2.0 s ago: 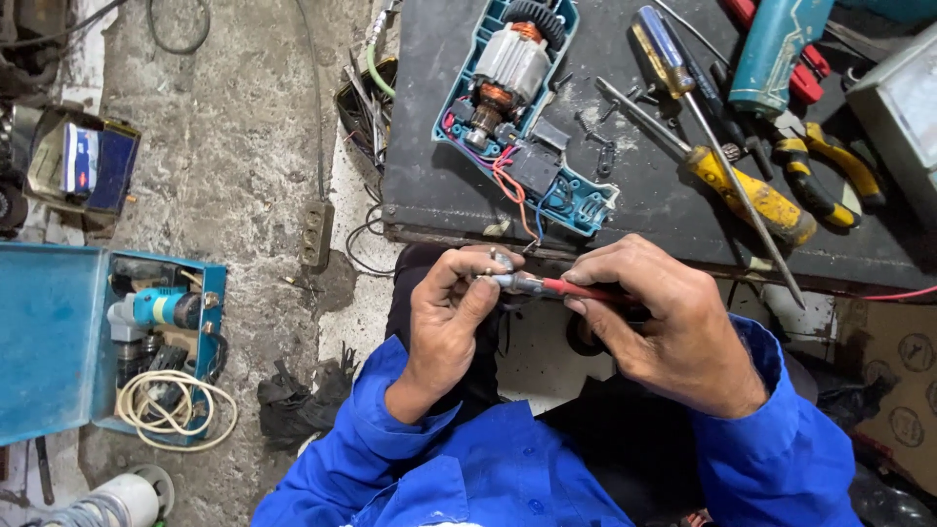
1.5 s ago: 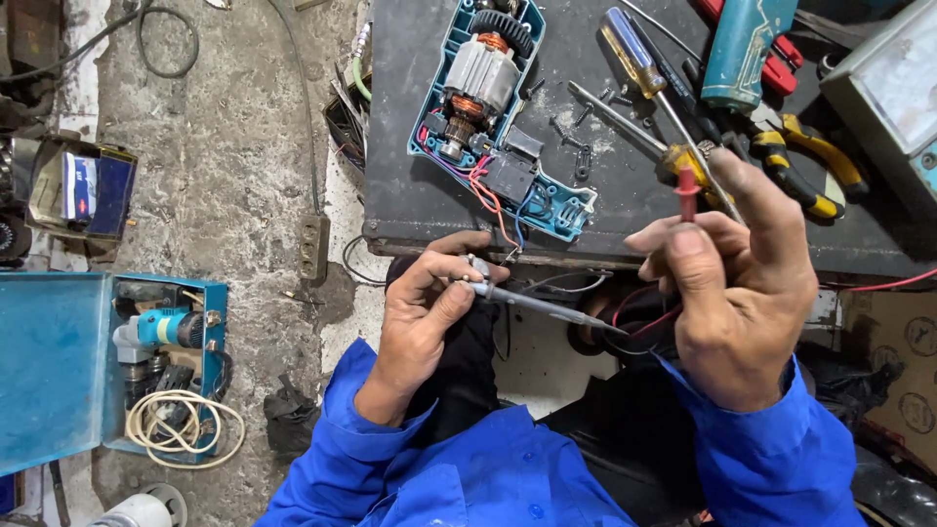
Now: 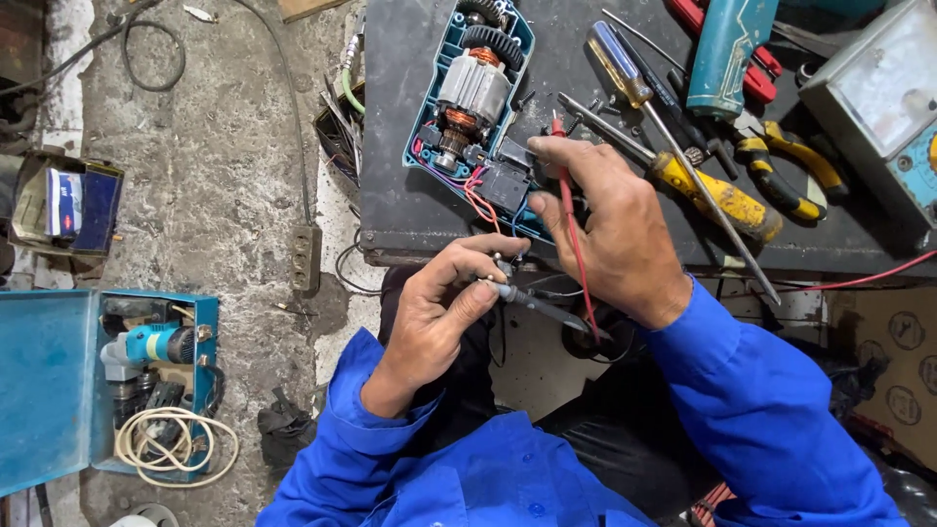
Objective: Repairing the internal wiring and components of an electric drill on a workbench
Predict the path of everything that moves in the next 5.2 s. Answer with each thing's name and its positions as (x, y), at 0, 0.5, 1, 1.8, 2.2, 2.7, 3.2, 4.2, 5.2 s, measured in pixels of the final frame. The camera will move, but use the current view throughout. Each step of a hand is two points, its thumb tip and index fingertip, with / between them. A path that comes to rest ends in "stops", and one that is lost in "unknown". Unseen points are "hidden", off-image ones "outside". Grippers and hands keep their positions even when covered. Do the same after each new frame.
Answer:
red multimeter probe: (564, 173) (548, 167) (543, 167) (541, 163) (538, 166) (535, 164) (530, 174) (550, 159) (550, 161)
grey multimeter probe: (533, 303) (522, 308) (514, 299) (509, 290) (506, 286) (501, 291) hidden hidden hidden
black drill trigger switch: (504, 184) (504, 184) (503, 182) (509, 181) (505, 178) (505, 181) (511, 177) (539, 179) (536, 180)
left hand: (492, 284)/(502, 283) (489, 297)/(497, 290) (497, 288)/(497, 287) (496, 280)/(493, 279) (493, 284)/(490, 279) (490, 287)/(484, 292) (484, 285)/(474, 299) (464, 265)/(458, 276) (467, 267)/(457, 281)
right hand: (533, 195)/(534, 147) (488, 219)/(516, 132) (490, 214)/(513, 129) (495, 215)/(521, 129) (490, 227)/(516, 125) (491, 215)/(517, 134) (491, 217)/(507, 136) (515, 219)/(538, 132) (517, 223)/(538, 128)

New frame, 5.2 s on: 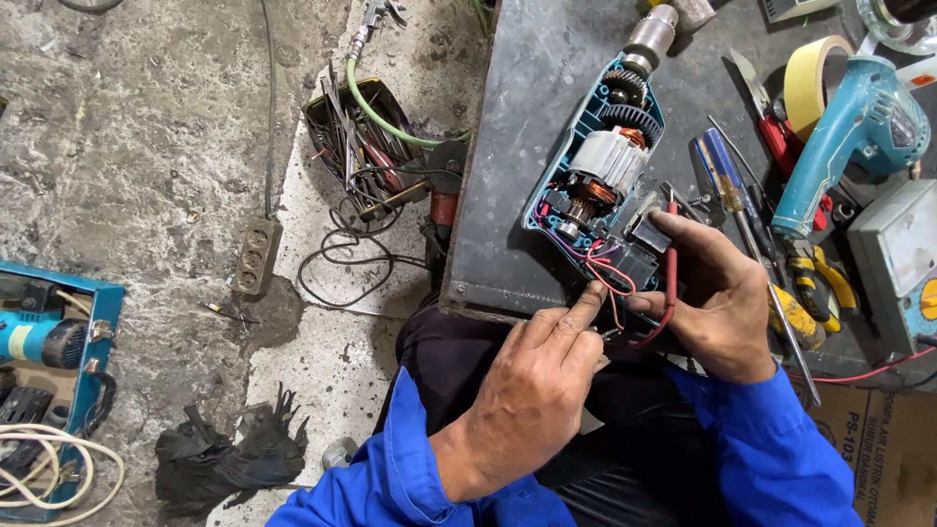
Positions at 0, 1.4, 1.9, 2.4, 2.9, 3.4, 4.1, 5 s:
red multimeter probe: (672, 252) (716, 261) (714, 261) (717, 263) (715, 252) (695, 248) (690, 244) (700, 252)
grey multimeter probe: hidden (665, 406) (678, 413) (662, 387) (651, 355) (630, 356) hidden (617, 360)
opened teal drill with exposed motor: (599, 186) (635, 204) (638, 202) (650, 206) (634, 202) (638, 207) (620, 204) (632, 206)
black drill trigger switch: (634, 259) (652, 266) (653, 265) (659, 271) (651, 268) (650, 269) (644, 263) (656, 264)
left hand: (603, 352)/(585, 363) (644, 387)/(634, 383) (646, 384)/(638, 383) (625, 366)/(617, 362) (621, 333)/(611, 340) (620, 347)/(605, 345) (600, 349)/(589, 345) (606, 352)/(598, 348)
right hand: (626, 303)/(658, 216) (689, 292)/(689, 236) (694, 290)/(688, 230) (701, 293)/(695, 235) (689, 293)/(690, 234) (630, 308)/(667, 222) (622, 285)/(660, 221) (638, 302)/(665, 221)

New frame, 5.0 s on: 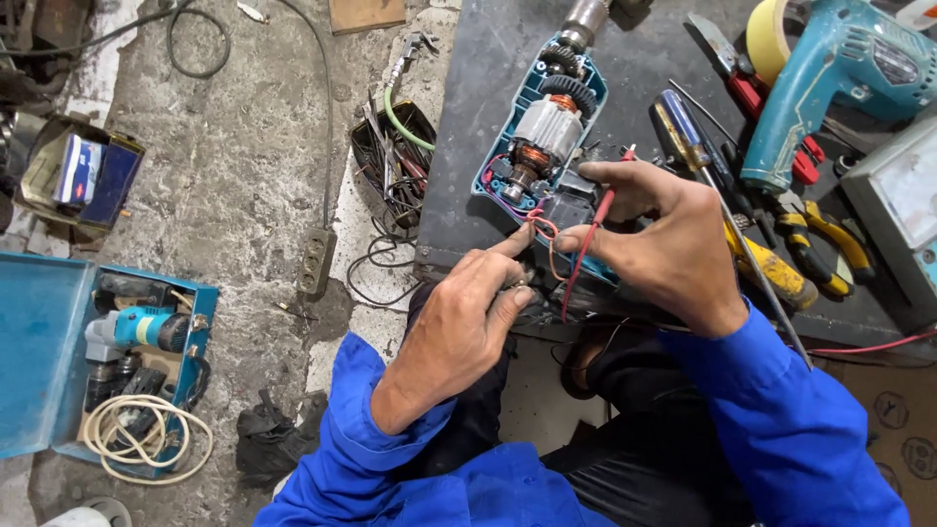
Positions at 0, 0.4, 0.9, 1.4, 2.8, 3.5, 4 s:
red multimeter probe: (611, 193) (651, 211) (631, 202) (629, 204) (695, 188) (680, 196) (603, 187)
grey multimeter probe: (539, 300) (556, 300) (590, 325) (615, 361) (561, 352) (562, 367) (580, 360)
opened teal drill with exposed motor: (537, 155) (545, 156) (552, 157) (559, 157) (581, 156) (576, 152) (549, 156)
left hand: (527, 293)/(522, 290) (517, 283)/(516, 289) (559, 306)/(556, 308) (592, 336)/(586, 338) (512, 297)/(511, 297) (510, 309)/(511, 307) (524, 320)/(529, 321)
right hand: (553, 243)/(580, 169) (620, 219)/(605, 178) (597, 236)/(604, 180) (585, 235)/(600, 187) (683, 232)/(703, 183) (673, 222)/(688, 184) (547, 214)/(609, 230)

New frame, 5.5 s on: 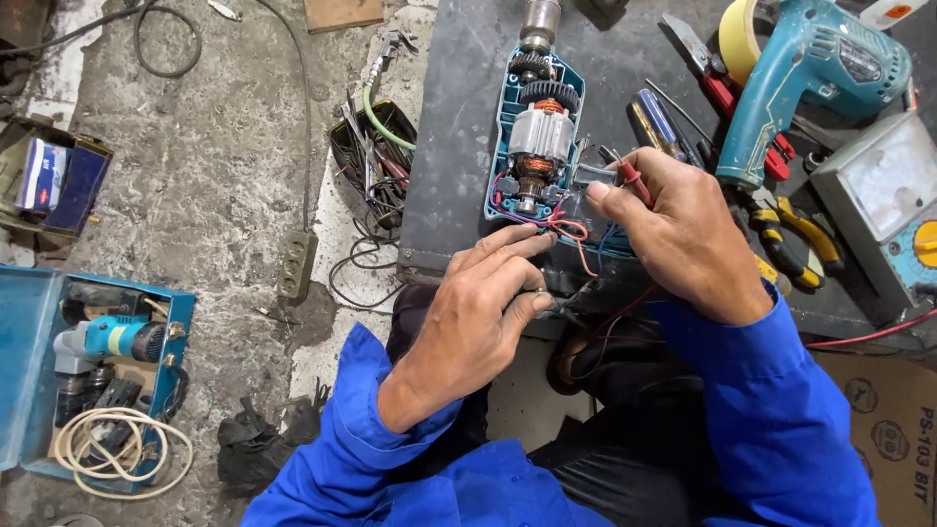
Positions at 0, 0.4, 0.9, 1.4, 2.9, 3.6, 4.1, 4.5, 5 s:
red multimeter probe: (632, 179) (640, 172) (663, 186) (667, 194) (602, 224) (708, 181) (654, 207) (638, 217) (736, 213)
grey multimeter probe: (568, 312) (563, 312) (568, 315) (566, 316) (581, 338) (582, 319) (589, 315) stops
opened teal drill with exposed motor: (537, 164) (536, 164) (539, 163) (537, 165) (549, 169) (561, 171) (574, 168) stops
left hand: (545, 298)/(537, 298) (546, 302)/(537, 299) (546, 299)/(540, 297) (548, 303)/(535, 300) (557, 338)/(548, 322) (558, 306)/(552, 306) (562, 295)/(552, 299) stops
right hand: (596, 186)/(638, 210) (594, 179)/(603, 205) (583, 236)/(591, 181) (583, 226)/(600, 148) (567, 224)/(545, 203) (639, 180)/(626, 186) (651, 222)/(636, 183) (628, 236)/(642, 199) (756, 218)/(720, 202)

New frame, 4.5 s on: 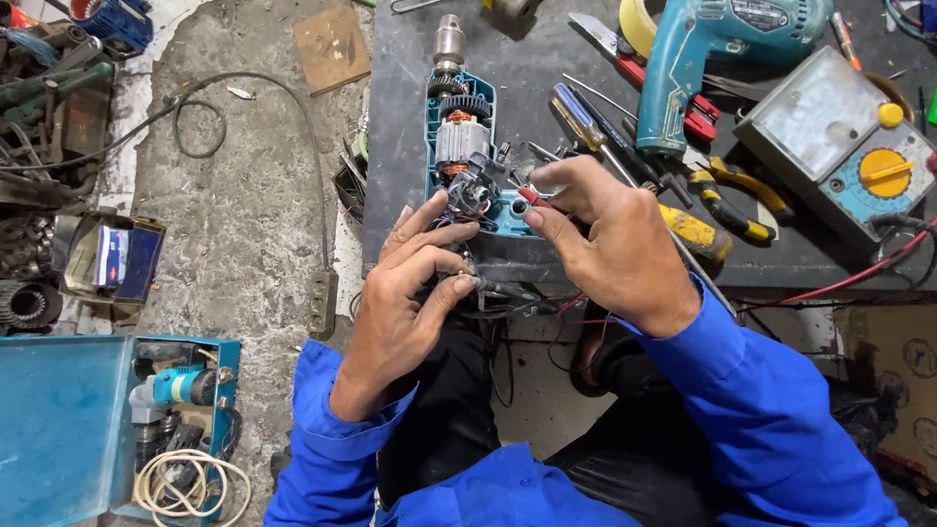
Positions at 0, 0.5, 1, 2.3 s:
red multimeter probe: (530, 196) (587, 174) (586, 188) (509, 208)
right hand: (523, 215)/(532, 180) (606, 176)/(569, 167) (569, 187)/(565, 154) (505, 218)/(496, 196)

